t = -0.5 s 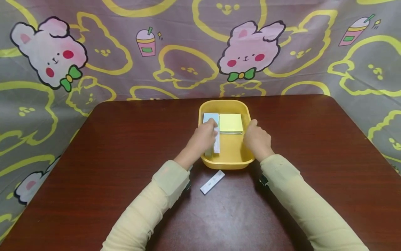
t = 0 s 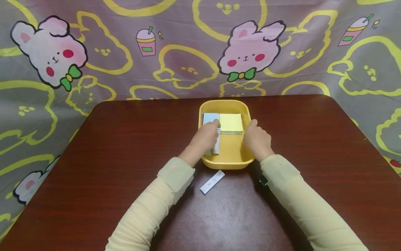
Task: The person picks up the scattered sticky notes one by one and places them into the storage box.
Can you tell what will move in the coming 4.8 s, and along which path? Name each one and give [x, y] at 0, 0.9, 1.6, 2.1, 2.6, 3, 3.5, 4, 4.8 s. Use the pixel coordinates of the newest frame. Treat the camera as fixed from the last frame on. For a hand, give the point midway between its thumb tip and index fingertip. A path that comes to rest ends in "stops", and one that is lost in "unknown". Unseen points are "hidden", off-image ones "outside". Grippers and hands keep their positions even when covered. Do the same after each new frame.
pink patterned narrow sticky note pad: [217, 142] [215, 148] [215, 149] [215, 150] [216, 151] [215, 150] [215, 148] stops
left hand: [218, 129] [215, 143] [214, 137] [213, 142] [213, 142] [213, 145] [213, 145] [215, 138] [188, 154]

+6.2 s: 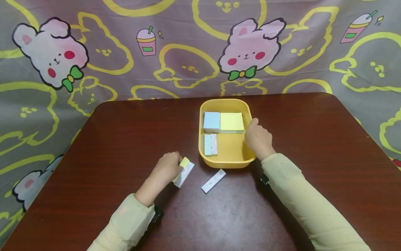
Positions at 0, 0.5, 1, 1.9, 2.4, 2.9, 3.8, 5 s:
yellow narrow sticky note pad: [182, 166] [182, 161] [185, 146] [217, 134] [223, 142] [222, 143] stops
left hand: [180, 167] [179, 158] [183, 135] [217, 124] [223, 131] [220, 135] [217, 134] [216, 135]

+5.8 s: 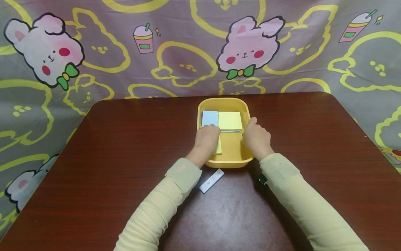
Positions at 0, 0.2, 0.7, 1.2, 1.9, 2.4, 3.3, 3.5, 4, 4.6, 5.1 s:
lilac patterned narrow sticky note pad: [184, 173] [184, 173] [184, 173] [184, 173] [184, 173] [183, 175] [183, 171] [182, 167] [184, 150] [200, 139] [212, 137]
left hand: [214, 137] [214, 137] [220, 132] [208, 130] [187, 156] [190, 168] [187, 164] [186, 158] [187, 139] [202, 126] [217, 122]

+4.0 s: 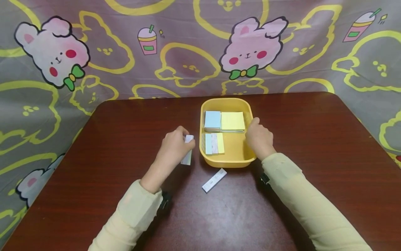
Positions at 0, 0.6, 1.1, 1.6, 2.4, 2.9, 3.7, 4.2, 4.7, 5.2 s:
lilac patterned narrow sticky note pad: [187, 150] [203, 139] [215, 137] [224, 140] [229, 144] stops
left hand: [190, 139] [205, 126] [220, 122] [227, 126] [231, 133] [230, 134] [230, 136] stops

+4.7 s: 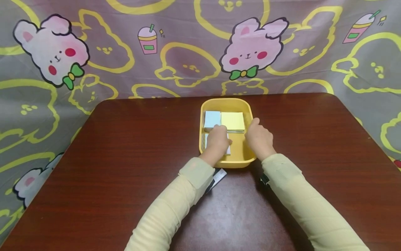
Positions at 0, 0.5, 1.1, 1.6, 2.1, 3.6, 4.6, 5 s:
left hand: [229, 139] [228, 138] [228, 139] [231, 134] [224, 130] [213, 184] [217, 181] [220, 174]

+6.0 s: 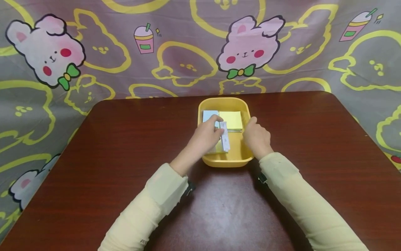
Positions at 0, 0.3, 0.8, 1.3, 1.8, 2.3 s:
white printed narrow sticky note pad: [225, 137] [228, 139] [232, 141] stops
left hand: [223, 125] [226, 128] [230, 132] stops

